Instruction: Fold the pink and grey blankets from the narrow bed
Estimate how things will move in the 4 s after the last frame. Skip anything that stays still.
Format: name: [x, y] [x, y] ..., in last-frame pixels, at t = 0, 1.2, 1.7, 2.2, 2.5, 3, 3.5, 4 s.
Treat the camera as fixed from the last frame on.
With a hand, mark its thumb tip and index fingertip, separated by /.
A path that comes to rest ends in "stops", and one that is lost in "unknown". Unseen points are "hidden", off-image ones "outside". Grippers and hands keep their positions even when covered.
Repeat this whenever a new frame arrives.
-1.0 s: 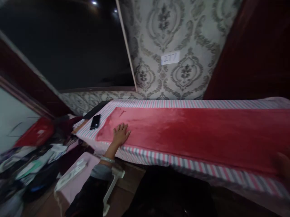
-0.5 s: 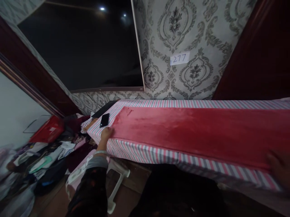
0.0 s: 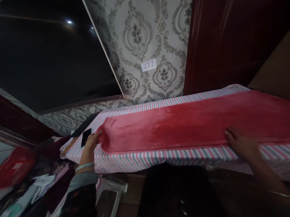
pink fleece blanket: [190, 125] [200, 120] [200, 120] [197, 121] [195, 123] [191, 123] [192, 124] [190, 126]
left hand: [103, 131]/[102, 133] [160, 143]/[164, 135] [161, 146]/[167, 137] [162, 147]/[168, 139] [163, 147]/[168, 139] [151, 128]/[149, 120] [145, 127]/[142, 121] [143, 117]/[140, 113]
right hand: [226, 131]/[223, 128] [163, 116]/[163, 112] [158, 111]/[158, 105] [157, 109]/[157, 103] [152, 115]/[155, 110] [153, 121]/[153, 115] [154, 124]/[153, 118] [153, 125]/[153, 119]

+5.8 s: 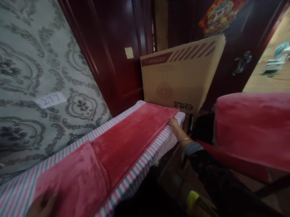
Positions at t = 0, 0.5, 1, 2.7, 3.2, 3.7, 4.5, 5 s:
pink fleece blanket: hidden hidden [123, 147] [119, 160] [120, 160] [115, 161] [117, 164] [118, 163]

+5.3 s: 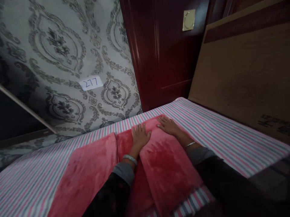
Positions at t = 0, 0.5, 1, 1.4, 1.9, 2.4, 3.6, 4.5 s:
pink fleece blanket: [138, 169] [133, 174] [129, 164] [129, 169] [127, 170] [127, 169] [131, 170] [129, 171]
left hand: [150, 132]/[144, 125] [154, 137]/[149, 130] [155, 162]/[153, 149] [162, 195]/[156, 172] [157, 175]/[157, 167] [155, 170]/[157, 170] [164, 210]/[169, 194] [119, 214]/[122, 190]
right hand: [157, 126]/[156, 120] [164, 131]/[164, 123] [189, 147]/[184, 138] [206, 168]/[195, 160] [202, 168]/[192, 157] [203, 162]/[195, 157] [200, 185]/[191, 170] [162, 189]/[154, 174]

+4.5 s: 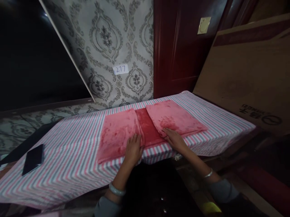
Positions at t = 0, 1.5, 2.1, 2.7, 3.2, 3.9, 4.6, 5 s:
left hand: [140, 145]/[141, 136] [152, 110]/[149, 105] [137, 110]/[137, 107] [130, 111]/[130, 111] [133, 110]/[133, 109] [139, 113]/[138, 110] [168, 143]/[166, 132] [157, 133]/[160, 133]
right hand: [166, 137]/[161, 131] [167, 136]/[159, 129] [151, 142]/[147, 133] [139, 145]/[134, 140] [145, 143]/[141, 141] [134, 147]/[134, 134] [176, 137]/[172, 131] [171, 139]/[167, 136]

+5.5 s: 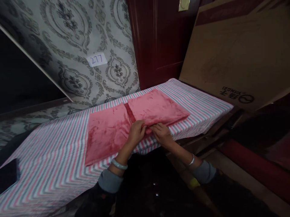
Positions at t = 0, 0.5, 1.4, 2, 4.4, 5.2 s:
pink fleece blanket: [132, 121] [132, 121] [132, 123] [135, 125] [117, 131] [132, 129]
left hand: [145, 127]/[147, 126] [143, 133]/[148, 127] [153, 135]/[152, 124] [143, 115]/[137, 108] unknown
right hand: [153, 131]/[149, 130] [163, 125]/[158, 120] [176, 108]/[177, 103] unknown

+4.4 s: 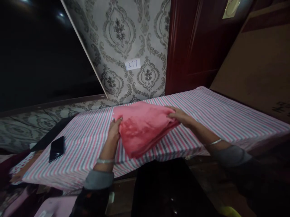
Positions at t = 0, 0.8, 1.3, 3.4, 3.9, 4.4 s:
pink fleece blanket: [145, 128] [159, 129] [150, 129] [145, 129] stops
right hand: [168, 116]/[164, 108] [178, 114]/[178, 110] unknown

